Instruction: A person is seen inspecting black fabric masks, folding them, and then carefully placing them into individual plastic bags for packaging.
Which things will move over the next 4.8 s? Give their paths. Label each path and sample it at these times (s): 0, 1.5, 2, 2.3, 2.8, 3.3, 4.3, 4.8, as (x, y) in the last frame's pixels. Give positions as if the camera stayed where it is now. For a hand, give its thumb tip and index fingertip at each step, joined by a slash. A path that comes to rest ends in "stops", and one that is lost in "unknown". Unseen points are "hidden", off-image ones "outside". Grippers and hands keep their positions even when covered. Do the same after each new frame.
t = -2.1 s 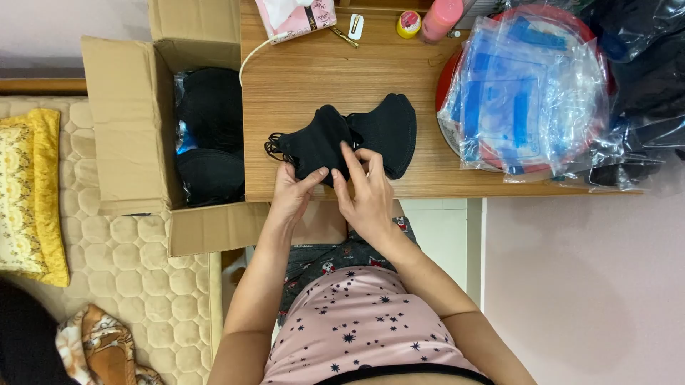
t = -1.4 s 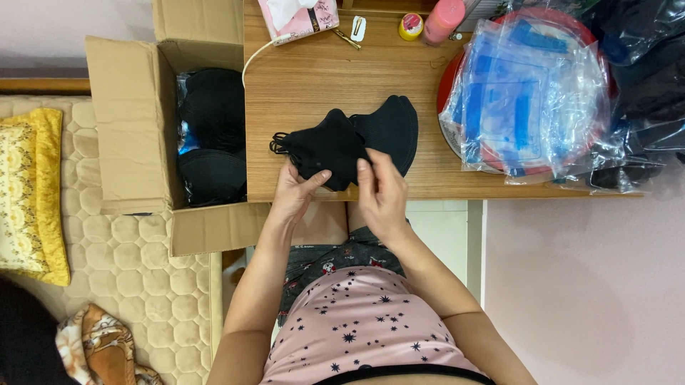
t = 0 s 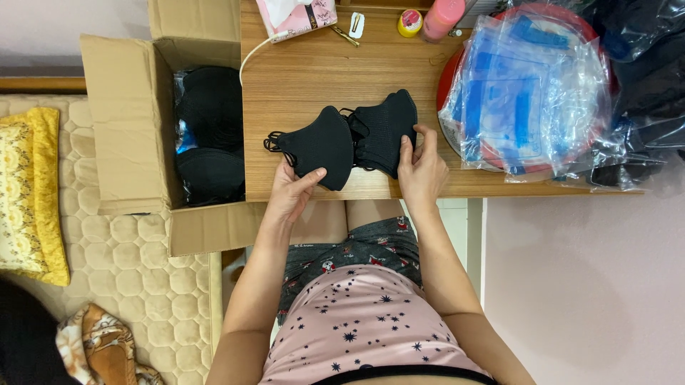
small bunch of black fabric masks: (321, 149) (322, 148) (320, 148) (313, 151) (306, 146) (320, 147) (319, 143) (317, 141)
black fabric mask: (321, 149) (319, 150) (322, 145) (358, 144) (381, 132) (384, 133) stops
left hand: (326, 175)/(308, 144) (329, 176)/(312, 147) (327, 177)/(310, 148) (327, 174)/(311, 147) (311, 170)/(303, 153) (322, 175)/(309, 149) (326, 166)/(304, 141) (324, 167)/(302, 141)
right hand: (408, 139)/(415, 129) (344, 167)/(340, 160) (347, 166)/(338, 161) (394, 158)/(393, 151) (403, 142)/(401, 142) (405, 143)/(420, 121) (339, 171)/(352, 138) (343, 154)/(340, 152)

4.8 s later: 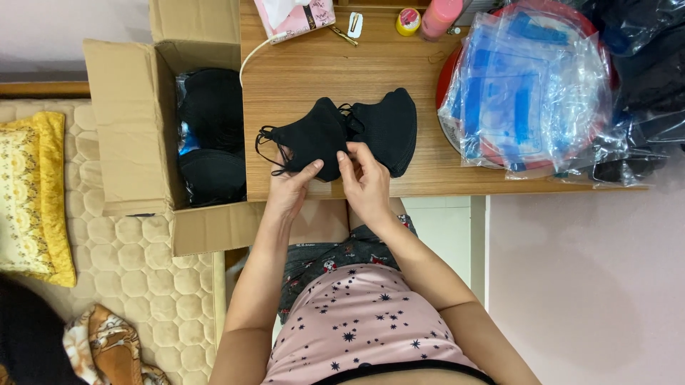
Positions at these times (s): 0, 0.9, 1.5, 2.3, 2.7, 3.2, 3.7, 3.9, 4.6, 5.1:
black fabric mask: (315, 139) (385, 128) (384, 131) (386, 132) (386, 132) (386, 132) hidden hidden hidden hidden
black fabric mask: hidden (311, 142) (313, 142) (313, 143) (310, 143) (314, 142) (366, 138) (406, 117) (386, 128) (384, 129)
right hand: (342, 153)/(339, 151) (412, 134)/(409, 132) (411, 137)/(424, 119) (336, 161)/(344, 132) (330, 172)/(334, 141) (341, 156)/(336, 151) (402, 152)/(402, 144) (430, 139)/(426, 135) (407, 138)/(414, 128) (403, 140)/(400, 129)

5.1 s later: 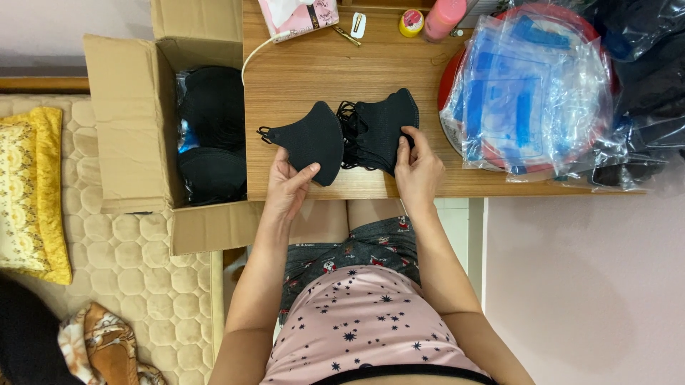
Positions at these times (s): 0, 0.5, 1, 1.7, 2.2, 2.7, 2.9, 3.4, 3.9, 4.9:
small bunch of black fabric masks: (312, 143) (314, 143) (314, 142) (315, 135) (319, 142) (318, 144) (317, 144) (316, 144) (313, 142) (342, 144)
black fabric mask: (312, 143) (314, 143) (310, 142) (319, 160) (406, 123) (402, 134) (401, 136) (395, 135) (404, 121) (404, 121)
right hand: (405, 140)/(402, 129) (346, 156)/(350, 131) (327, 173)/(332, 152) (352, 162)/(345, 156) (416, 135)/(414, 135) (414, 139)/(423, 125) (413, 140)/(420, 113) (409, 146)/(396, 127) (366, 153)/(363, 136) (379, 145)/(383, 141)

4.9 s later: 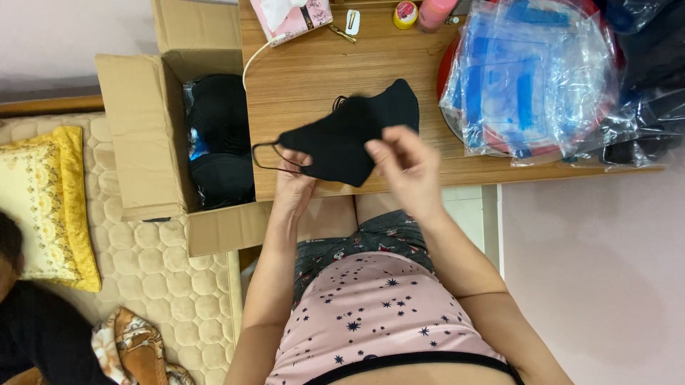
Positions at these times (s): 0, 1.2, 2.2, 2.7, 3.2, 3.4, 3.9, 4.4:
thick stack of black fabric masks: (394, 110) (375, 131) (370, 148) (370, 150) (378, 143) (377, 139) (379, 134) (397, 129)
left hand: (317, 171)/(300, 148) (350, 151)/(333, 118) (359, 158)/(368, 114) (361, 161)/(376, 120) (290, 130)/(328, 123) (337, 135)/(330, 131) (389, 190)/(386, 156) (491, 122)/(495, 61)
right hand: (371, 143)/(375, 139) (380, 144)/(420, 111) (360, 164)/(383, 135) (363, 164)/(375, 137) (374, 144)/(391, 132) (369, 139)/(389, 129) (363, 139)/(370, 135) (386, 137)/(393, 132)

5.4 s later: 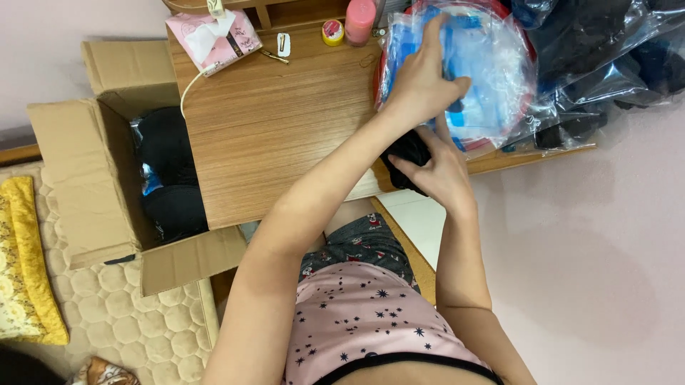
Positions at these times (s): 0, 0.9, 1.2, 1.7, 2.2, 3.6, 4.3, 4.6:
thick stack of black fabric masks: (408, 158) (401, 163) (403, 167) (348, 167) (305, 157) (308, 159) (302, 149) (300, 141)
clear plastic bag with blue strip: (455, 80) (375, 87) (342, 89) (258, 149) (259, 142) (268, 133) (278, 141) (278, 139)
right hand: (397, 165)/(410, 128) (381, 167)/(392, 135) (387, 161)/(399, 125) (337, 178)/(346, 152) (287, 159)/(301, 142) (302, 165)/(311, 146) (309, 160)/(314, 133) (320, 155)/(337, 136)

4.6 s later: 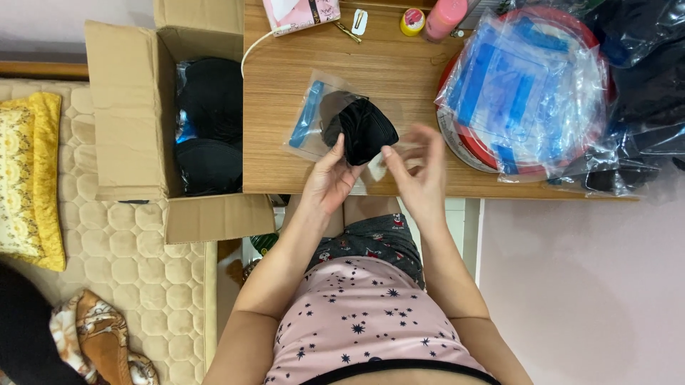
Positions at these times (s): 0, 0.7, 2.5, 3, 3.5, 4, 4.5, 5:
thick stack of black fabric masks: (359, 127) (340, 117) hidden hidden hidden hidden hidden hidden
left hand: (341, 139)/(352, 135) (322, 128)/(296, 117) (319, 133)/(321, 126) (309, 142)/(312, 135) (224, 135)/(220, 129) (162, 165)/(162, 148) (188, 175)/(186, 141) (166, 157)/(163, 152)
right hand: (389, 147)/(411, 132) (388, 118)/(384, 132) unknown

